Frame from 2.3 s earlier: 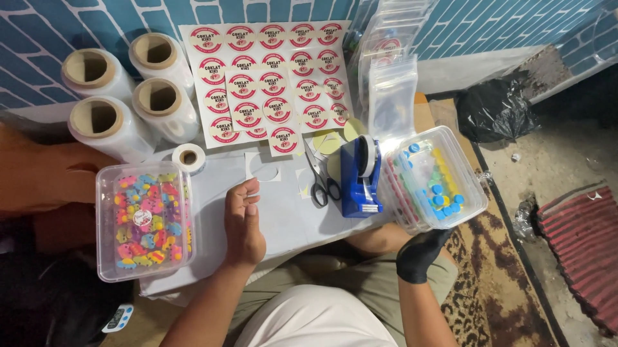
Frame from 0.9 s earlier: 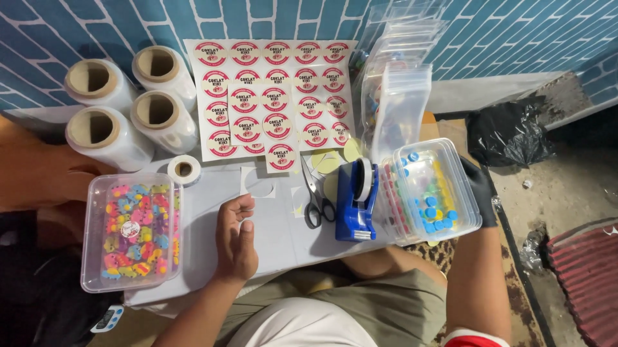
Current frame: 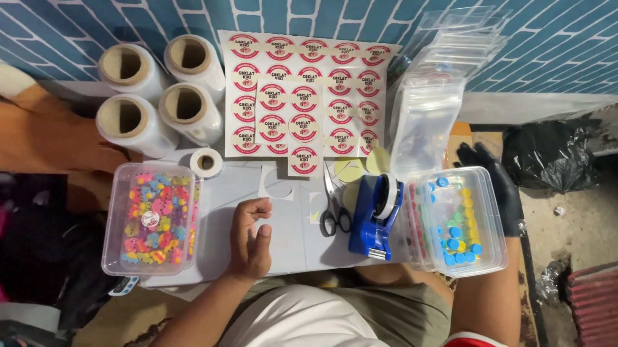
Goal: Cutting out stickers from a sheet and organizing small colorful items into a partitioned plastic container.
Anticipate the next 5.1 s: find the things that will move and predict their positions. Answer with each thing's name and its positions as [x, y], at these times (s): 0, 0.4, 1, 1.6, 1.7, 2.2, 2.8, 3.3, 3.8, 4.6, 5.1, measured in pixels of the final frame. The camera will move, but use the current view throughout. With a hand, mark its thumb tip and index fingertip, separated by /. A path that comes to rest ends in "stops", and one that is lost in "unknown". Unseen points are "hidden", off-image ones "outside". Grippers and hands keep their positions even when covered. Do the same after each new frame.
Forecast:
white sticker sheet scrap with round cutout: [276, 183] [276, 183] [264, 199] [251, 230] [251, 230] [251, 230] [263, 214] [263, 210] [277, 206] [278, 204] [284, 200]
black-handled scissors: [332, 204] [332, 204] [332, 204] hidden hidden hidden [329, 200] [317, 217] [327, 209] stops
left hand: [265, 229]/[266, 203] [264, 234]/[265, 210] [240, 244]/[241, 220] [237, 241]/[239, 215] [238, 240]/[239, 215] [240, 240]/[242, 216] [286, 250]/[285, 223] [265, 241]/[274, 216] [266, 243]/[270, 209] [277, 266]/[267, 217] [275, 264]/[268, 213]
right hand: [505, 169]/[489, 148] outside/[570, 323] [263, 242]/[264, 213] [295, 199]/[325, 177] [296, 201]/[323, 179] [290, 221]/[312, 193] [312, 238]/[313, 215] [316, 251]/[314, 226] [309, 249]/[318, 225] [290, 248]/[291, 223] [281, 237]/[283, 216]

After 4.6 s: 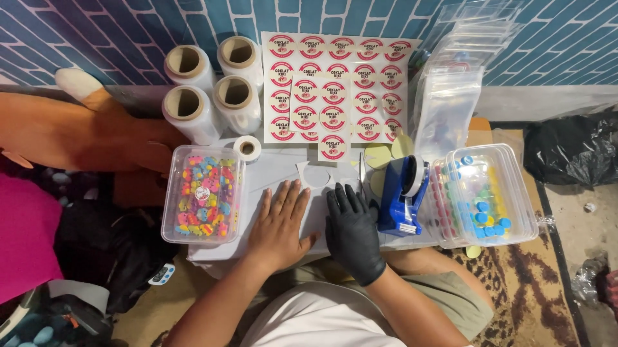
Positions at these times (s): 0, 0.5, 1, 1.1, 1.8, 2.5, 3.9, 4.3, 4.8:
left hand: [316, 235]/[306, 189] [314, 234]/[307, 186] [313, 224]/[299, 182] stops
right hand: [328, 218]/[329, 193] [319, 209]/[320, 190] [323, 204]/[333, 177] stops

